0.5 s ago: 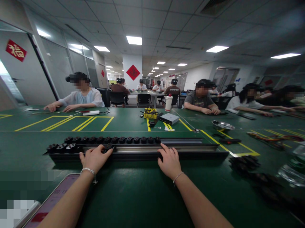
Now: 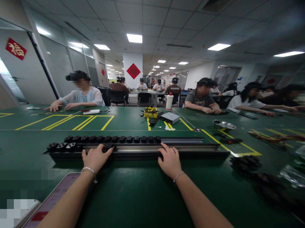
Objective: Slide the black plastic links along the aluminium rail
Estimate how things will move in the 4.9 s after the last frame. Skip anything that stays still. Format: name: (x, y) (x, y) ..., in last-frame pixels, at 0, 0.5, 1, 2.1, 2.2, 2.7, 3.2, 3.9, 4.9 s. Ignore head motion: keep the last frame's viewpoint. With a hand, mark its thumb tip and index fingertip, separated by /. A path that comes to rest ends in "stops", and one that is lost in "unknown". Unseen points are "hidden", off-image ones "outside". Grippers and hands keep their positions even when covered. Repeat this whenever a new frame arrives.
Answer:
black plastic link: (108, 148) (110, 147) (109, 147) (113, 147) (113, 147) (114, 147) (115, 148) stops
left hand: (112, 148)/(106, 150) (113, 149)/(107, 150) (114, 149)/(107, 150) (117, 149)/(109, 150) (117, 149)/(109, 150) (117, 149)/(111, 151) (118, 149)/(112, 150) (119, 149)/(113, 149) (119, 149)/(114, 148)

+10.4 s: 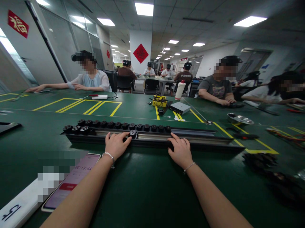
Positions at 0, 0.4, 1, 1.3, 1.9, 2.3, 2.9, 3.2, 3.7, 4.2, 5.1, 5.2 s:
black plastic link: (132, 134) (133, 134) (134, 134) (134, 134) (135, 134) (135, 134) (136, 134) (136, 134) (137, 134) stops
left hand: (131, 137)/(130, 134) (131, 137)/(130, 134) (132, 137)/(130, 134) (132, 138)/(130, 134) (133, 138)/(131, 134) (133, 138)/(132, 134) (133, 138)/(133, 135) (134, 139)/(133, 134) (136, 142)/(134, 134) stops
right hand: (170, 148)/(168, 141) (170, 148)/(168, 141) (170, 148)/(168, 141) (169, 148)/(168, 140) (169, 149)/(168, 139) (168, 149)/(168, 139) (168, 149)/(167, 138) (168, 149)/(167, 138) (168, 149)/(167, 138) (168, 149)/(167, 138) (162, 152)/(160, 137) (162, 152)/(160, 137)

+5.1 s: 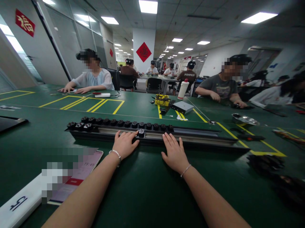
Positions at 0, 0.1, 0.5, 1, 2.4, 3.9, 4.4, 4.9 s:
black plastic link: (142, 132) (142, 132) (142, 133) (143, 133) (145, 133) (147, 133) stops
left hand: (139, 140)/(138, 132) (139, 140)/(139, 132) (142, 143)/(139, 132) (142, 142)/(140, 132) (143, 142)/(142, 132) (145, 140)/(143, 133) stops

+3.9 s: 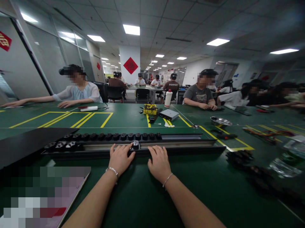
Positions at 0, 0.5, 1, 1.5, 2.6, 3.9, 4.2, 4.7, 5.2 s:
left hand: (134, 152)/(132, 144) (135, 152)/(134, 145) (134, 152)/(133, 144) (134, 152)/(134, 144) (134, 154)/(136, 145) (136, 156)/(138, 145) stops

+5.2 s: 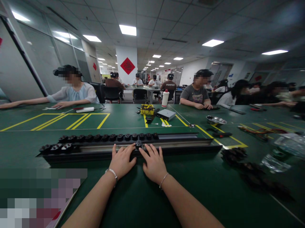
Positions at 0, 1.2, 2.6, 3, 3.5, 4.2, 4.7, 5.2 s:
black plastic link: (139, 144) (141, 144) (142, 144) (143, 145) (143, 145) (144, 144) stops

